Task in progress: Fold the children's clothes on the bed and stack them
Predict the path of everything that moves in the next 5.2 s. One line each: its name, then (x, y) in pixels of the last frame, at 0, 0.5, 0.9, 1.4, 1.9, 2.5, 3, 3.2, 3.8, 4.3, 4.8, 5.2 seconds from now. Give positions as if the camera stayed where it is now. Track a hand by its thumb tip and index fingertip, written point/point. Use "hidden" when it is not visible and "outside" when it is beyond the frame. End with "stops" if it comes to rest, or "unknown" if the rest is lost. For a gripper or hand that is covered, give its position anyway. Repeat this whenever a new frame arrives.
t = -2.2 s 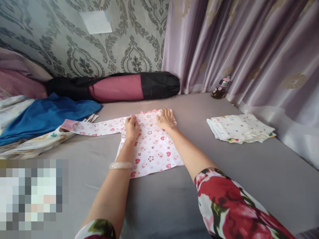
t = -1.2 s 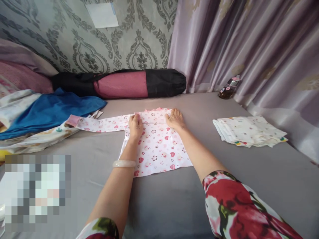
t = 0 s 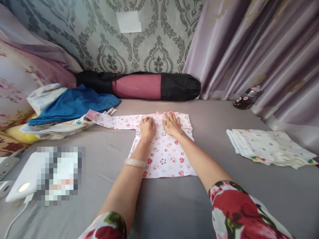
left hand: (153, 122)/(155, 120) (144, 121)/(146, 114) (145, 120)/(144, 114) (152, 121)/(153, 117) (157, 122)/(155, 118) (157, 123)/(152, 117) (141, 118)/(140, 115) (111, 120)/(103, 120) (103, 115)/(96, 116) (104, 96)/(102, 96) (152, 108)/(154, 109) (168, 123)/(168, 115)
right hand: (163, 119)/(166, 113) (157, 120)/(158, 113) (148, 125)/(148, 117) (156, 121)/(156, 115) (167, 118)/(169, 113) (175, 121)/(180, 115) (176, 120)/(181, 115) (172, 119)/(174, 114) (139, 123)/(139, 117) (138, 121)/(138, 118) (170, 116)/(163, 114) (178, 114)/(167, 116)

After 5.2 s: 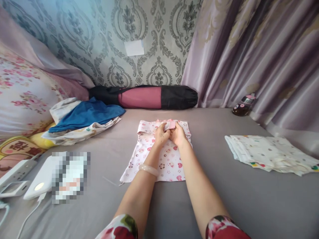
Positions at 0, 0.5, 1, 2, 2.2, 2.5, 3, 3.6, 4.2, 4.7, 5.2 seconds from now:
left hand: (167, 130)/(167, 123) (145, 131)/(146, 125) (147, 133)/(149, 128) (163, 132)/(161, 126) (162, 129)/(160, 127) (160, 128)/(159, 125) (163, 130)/(163, 124) (159, 127)/(158, 123) (158, 128)/(156, 123) (155, 128)/(153, 121) (154, 127)/(151, 123)
right hand: (176, 121)/(167, 123) (174, 126)/(176, 119) (181, 127)/(183, 122) (165, 132)/(164, 127) (166, 130)/(165, 128) (167, 128)/(166, 126) (165, 128)/(164, 123) (167, 128)/(168, 121) (172, 127)/(171, 124) (174, 128)/(173, 122) (173, 128)/(178, 122)

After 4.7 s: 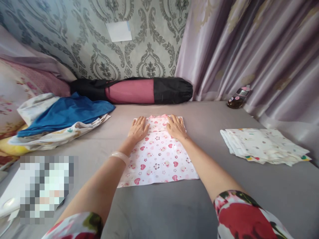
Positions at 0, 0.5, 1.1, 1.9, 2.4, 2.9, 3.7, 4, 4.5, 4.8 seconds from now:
pink patterned children's shirt: (158, 149) (158, 149) (158, 149) (157, 151) (157, 152) (157, 138) (158, 128) stops
left hand: (148, 124)/(146, 118) (147, 124)/(144, 119) (140, 123)/(137, 118) (128, 165)/(124, 151) (125, 186)/(127, 168) (121, 144)/(123, 144) (133, 122)/(133, 119) (134, 122)/(132, 121) (134, 126)/(131, 133) (135, 130)/(132, 132)
right hand: (168, 124)/(167, 117) (168, 124)/(172, 117) (174, 122)/(176, 116) (191, 166)/(187, 152) (198, 178)/(187, 169) (193, 139)/(191, 142) (180, 118)/(181, 118) (180, 119)/(182, 120) (184, 121)/(184, 126) (180, 125)/(183, 125)

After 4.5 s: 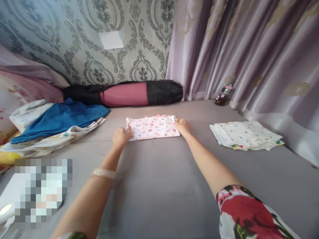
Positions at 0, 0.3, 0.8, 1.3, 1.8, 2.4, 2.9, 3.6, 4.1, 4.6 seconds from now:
pink patterned children's shirt: (153, 127) (152, 127) (154, 138) stops
left hand: (130, 127)/(127, 134) (131, 130)/(128, 133) (130, 142)/(126, 144) (152, 138)/(151, 132) (155, 137)/(153, 130) (150, 139)/(150, 132) (152, 136)/(152, 129) (148, 137)/(144, 130) (144, 135)/(140, 128) (139, 135)/(133, 130)
right hand: (177, 120)/(178, 124) (173, 124)/(176, 123) (179, 135)/(183, 134) (178, 130)/(178, 127) (178, 130)/(176, 127) (153, 138)/(152, 130) (154, 137)/(153, 129) (159, 136)/(160, 128) (162, 134)/(162, 127) (167, 132)/(170, 126)

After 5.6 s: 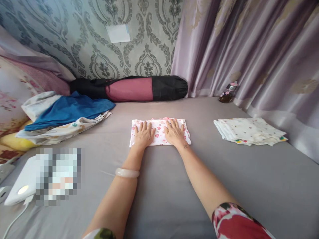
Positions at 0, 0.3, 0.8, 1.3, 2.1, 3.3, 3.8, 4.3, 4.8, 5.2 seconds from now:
left hand: (154, 130)/(150, 124) (157, 130)/(157, 123) (145, 124)/(146, 119) (132, 126)/(133, 122) (126, 128)/(127, 125) (120, 125)/(121, 123) (122, 125)/(124, 123) (137, 125)/(139, 121) (140, 130)/(144, 124) (149, 128)/(150, 125)
right hand: (166, 127)/(167, 122) (163, 128)/(161, 121) (160, 129)/(159, 122) (151, 128)/(153, 121) (141, 128)/(145, 121) (130, 129)/(132, 123) (131, 136)/(131, 128) (144, 130)/(144, 122) (147, 130)/(147, 122) (154, 129)/(155, 122)

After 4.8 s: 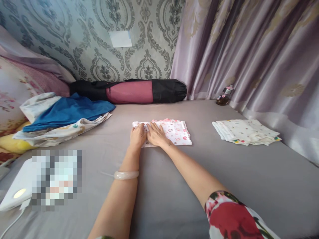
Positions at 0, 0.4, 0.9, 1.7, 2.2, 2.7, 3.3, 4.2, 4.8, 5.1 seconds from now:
pink patterned children's shirt: (160, 133) (160, 133) (160, 133) (160, 133) (162, 134) (162, 134) (162, 134) (168, 114) (168, 137) (167, 137)
left hand: (141, 131)/(145, 125) (150, 130)/(151, 127) (154, 132)/(153, 126) (149, 128)/(151, 126) (144, 129)/(146, 125) (145, 127)/(146, 126) (145, 127)/(146, 124) (142, 107)/(145, 105) (136, 141)/(144, 138) (137, 144)/(143, 140)
right hand: (148, 131)/(148, 124) (155, 131)/(156, 124) (173, 129)/(176, 122) (170, 124)/(172, 120) (175, 126)/(172, 125) unknown

